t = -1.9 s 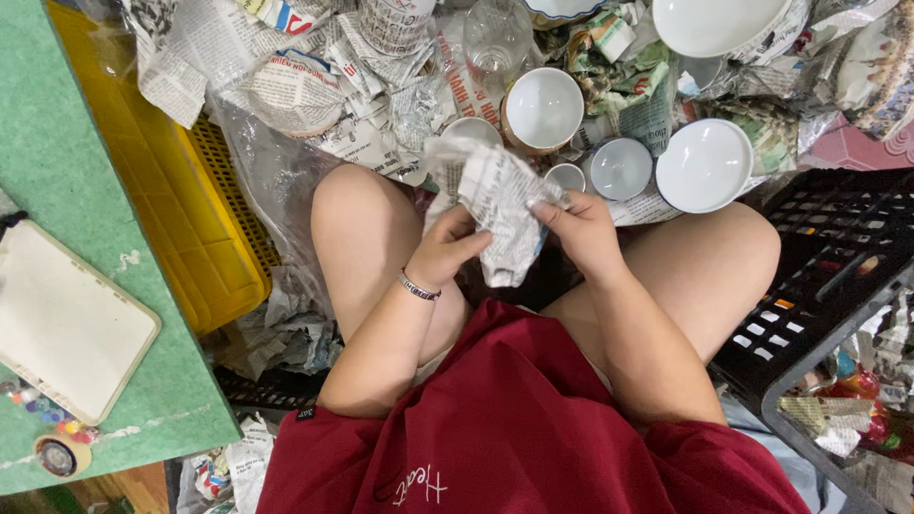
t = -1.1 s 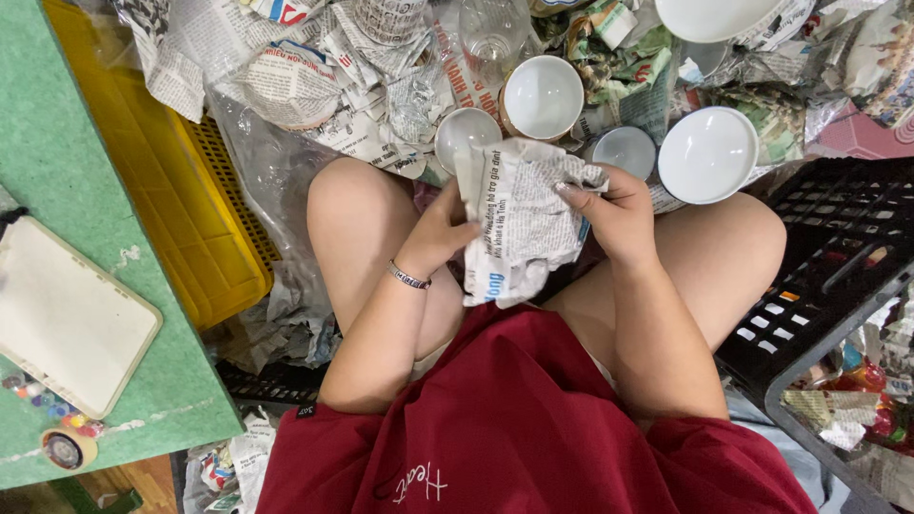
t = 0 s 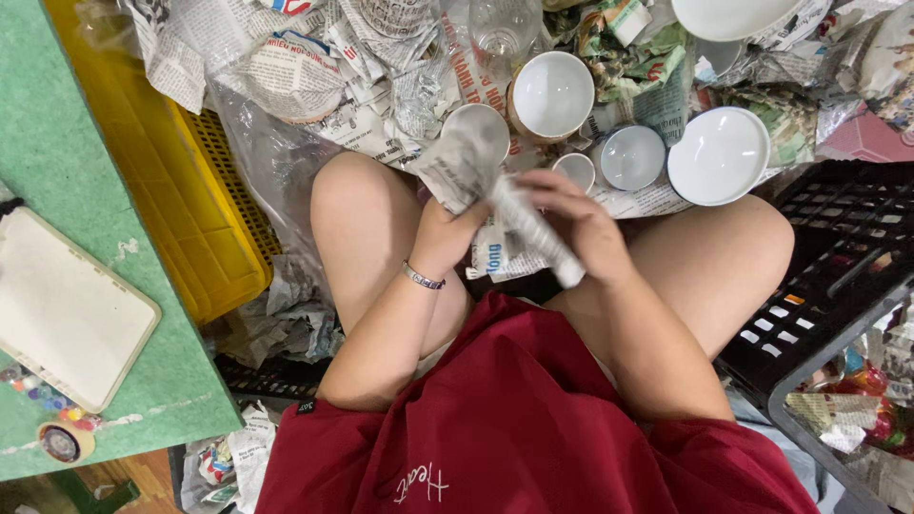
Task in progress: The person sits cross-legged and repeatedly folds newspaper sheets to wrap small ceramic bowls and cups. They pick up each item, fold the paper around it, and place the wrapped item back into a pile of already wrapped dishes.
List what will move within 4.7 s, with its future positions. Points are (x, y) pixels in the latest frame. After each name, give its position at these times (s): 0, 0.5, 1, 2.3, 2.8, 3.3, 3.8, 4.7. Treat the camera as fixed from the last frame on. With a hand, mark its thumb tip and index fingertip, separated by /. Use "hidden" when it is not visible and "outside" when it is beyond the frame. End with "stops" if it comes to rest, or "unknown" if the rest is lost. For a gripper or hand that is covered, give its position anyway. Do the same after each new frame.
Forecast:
newspaper piece with black text and blue lettering: (503, 214) (496, 225) (511, 198) (483, 215) (341, 165) (407, 108) (441, 78) (419, 80)
small clear glass: (418, 100) (418, 100) (418, 100) (418, 100) (420, 99) (441, 48) (478, 16) (437, 33)
left hand: (491, 205)/(490, 183) (512, 243)/(515, 214) (512, 235)/(513, 235) (493, 241)/(490, 183) (312, 149)/(327, 142) (399, 114)/(407, 112) (427, 94)/(437, 89) (443, 90)/(415, 83)
right hand: (577, 219)/(526, 202) (513, 211)/(520, 208) (528, 224)/(526, 198) (505, 215)/(498, 183) (422, 133)/(435, 102) (450, 51)/(456, 48) (466, 26)/(473, 18) (435, 49)/(443, 40)

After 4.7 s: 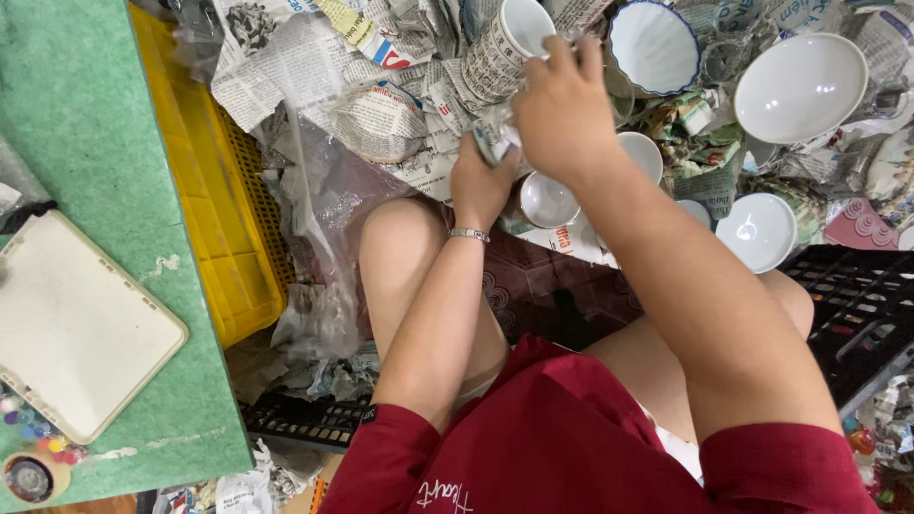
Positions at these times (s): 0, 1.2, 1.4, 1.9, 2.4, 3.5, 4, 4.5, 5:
light blue floral bowl: (380, 123) (380, 123) (380, 123) (387, 121) (328, 112) (458, 232) (371, 118) (368, 103) (376, 88)
newspaper sheet with red headline and blue stripe: (378, 123) (378, 123) (378, 123) (391, 117) (329, 109) (457, 223) (339, 197) (374, 204) (495, 254)
small clear glass: (526, 103) (522, 128) (518, 136) stops
left hand: (517, 151)/(487, 141) (489, 159)/(483, 150) (427, 133)/(393, 101) (419, 131)/(365, 79) (313, 122)/(296, 112) (411, 185)/(456, 157) (301, 229)/(314, 189) (327, 221)/(344, 185) (451, 195)/(475, 173)
right hand: (525, 116)/(531, 110) (537, 166)/(525, 117) (561, 243)/(557, 210) (566, 286)/(562, 261) (562, 283)/(556, 259) (489, 233)/(506, 202) (368, 79)/(383, 65) (362, 82)/(377, 57) (523, 251)/(534, 196)

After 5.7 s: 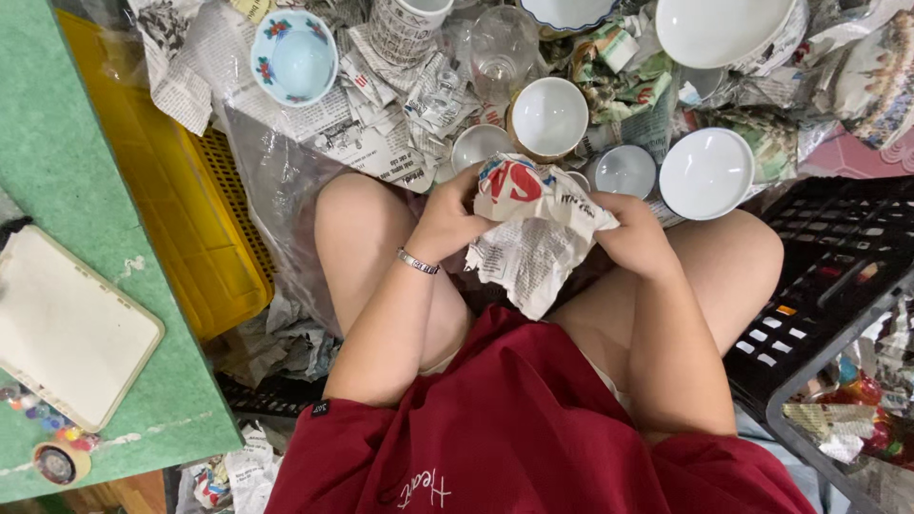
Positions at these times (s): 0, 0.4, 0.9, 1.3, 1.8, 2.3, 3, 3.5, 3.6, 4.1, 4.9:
newspaper sheet with red headline and blue stripe: (536, 226) (538, 243) (539, 221) (544, 219) (526, 182) (528, 183) (558, 161) (547, 172) (550, 168) (558, 181) (554, 233)
left hand: (500, 217)/(497, 168) (481, 196)/(490, 157) (466, 215)/(501, 162) (486, 201)/(483, 160) (463, 183)/(447, 144) (463, 185)/(449, 147) (491, 205)/(479, 157) (486, 217)/(487, 182) (484, 205)/(487, 181) (494, 220)/(492, 170) (482, 224)/(492, 220)
right hand: (584, 225)/(575, 206) (598, 233)/(584, 215) (592, 227)/(585, 212) (590, 209)/(621, 169) (572, 228)/(620, 176) (562, 237)/(574, 193) (605, 197)/(613, 190) (599, 207)/(608, 188) (602, 206)/(609, 191) (619, 202)/(623, 177) (618, 225)/(612, 223)

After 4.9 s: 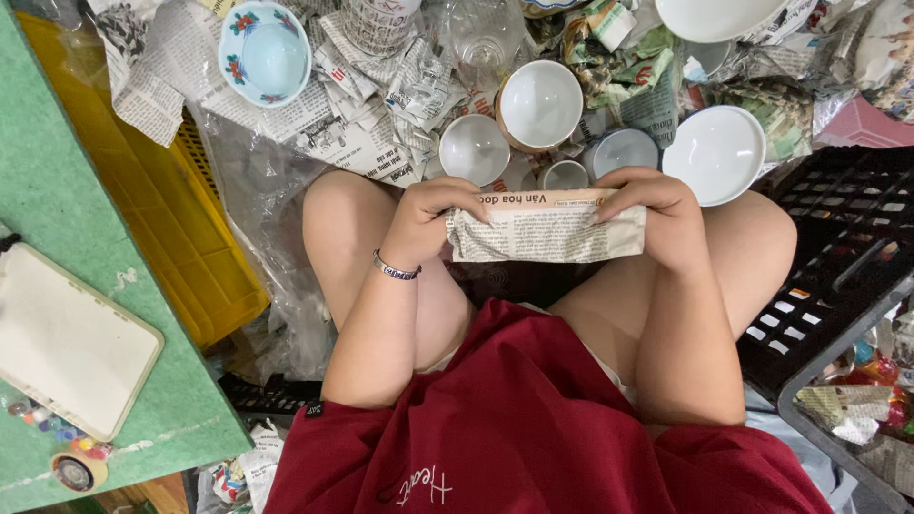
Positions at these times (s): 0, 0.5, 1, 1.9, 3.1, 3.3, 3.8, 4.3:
newspaper sheet with red headline and blue stripe: (546, 227) (521, 269) (536, 287) (498, 228) (519, 231) (463, 207) (356, 95) (405, 80)
small clear glass: (423, 87) (423, 87) (423, 87) (423, 87) (423, 87) (423, 87) (423, 57) (423, 31)
left hand: (471, 220)/(481, 215) (454, 228)/(454, 236) (473, 238)/(460, 256) (493, 195)/(474, 131) (508, 241)/(504, 199) (450, 196)/(437, 178) (322, 113)/(349, 97) (370, 95)/(390, 92)
right hand: (612, 217)/(606, 214) (651, 292)/(628, 209) (552, 278)/(527, 199) (532, 263)/(504, 242) (535, 236)/(535, 212) (512, 181)/(519, 151) (425, 94)/(422, 54) (451, 44)/(449, 36)

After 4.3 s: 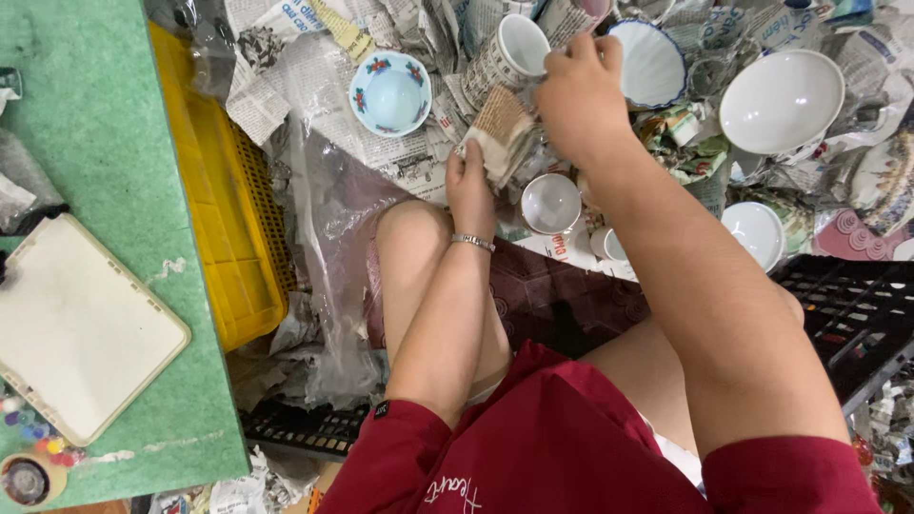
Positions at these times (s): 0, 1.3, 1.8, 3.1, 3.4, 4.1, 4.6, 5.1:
newspaper sheet with red headline and blue stripe: (500, 133) (507, 145) (519, 149) stops
small clear glass: (540, 97) (528, 137) stops
small cup in newspaper: hidden hidden hidden hidden (702, 182) (614, 267) (639, 267) (624, 248)
left hand: (470, 140)/(482, 141) (492, 144)/(475, 133) (529, 194)/(530, 183) (528, 191)/(534, 180) (569, 222)/(579, 195) (605, 307)/(617, 260) (606, 272)/(626, 251) (585, 250)/(597, 247)
right hand: (555, 111)/(552, 105) (532, 161)/(542, 137) (785, 120)/(816, 80) outside (723, 172)/(737, 137) (606, 291)/(606, 258) (618, 294)/(609, 257) (621, 278)/(612, 256)

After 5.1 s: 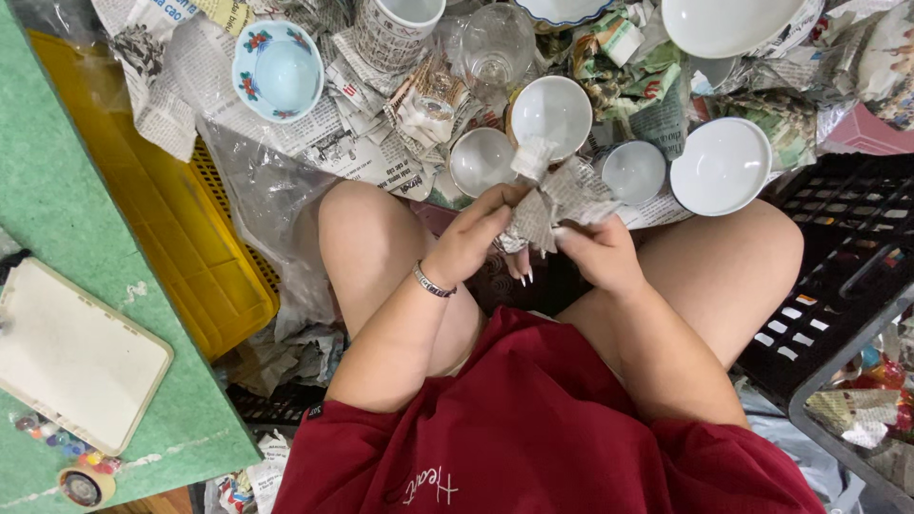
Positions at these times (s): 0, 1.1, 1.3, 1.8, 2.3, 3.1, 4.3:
small cup in newspaper: (557, 204) (572, 214) (566, 218) (578, 205) outside outside hidden
left hand: (509, 215)/(528, 207) (554, 248)/(543, 202) (551, 254)/(554, 217) (532, 242)/(530, 215) (493, 196)/(495, 166) (496, 188)/(504, 167) (482, 199)/(508, 140)
right hand: (558, 238)/(549, 213) (572, 218)/(581, 188) (567, 225)/(579, 189) (570, 225)/(585, 169) outside outside unknown

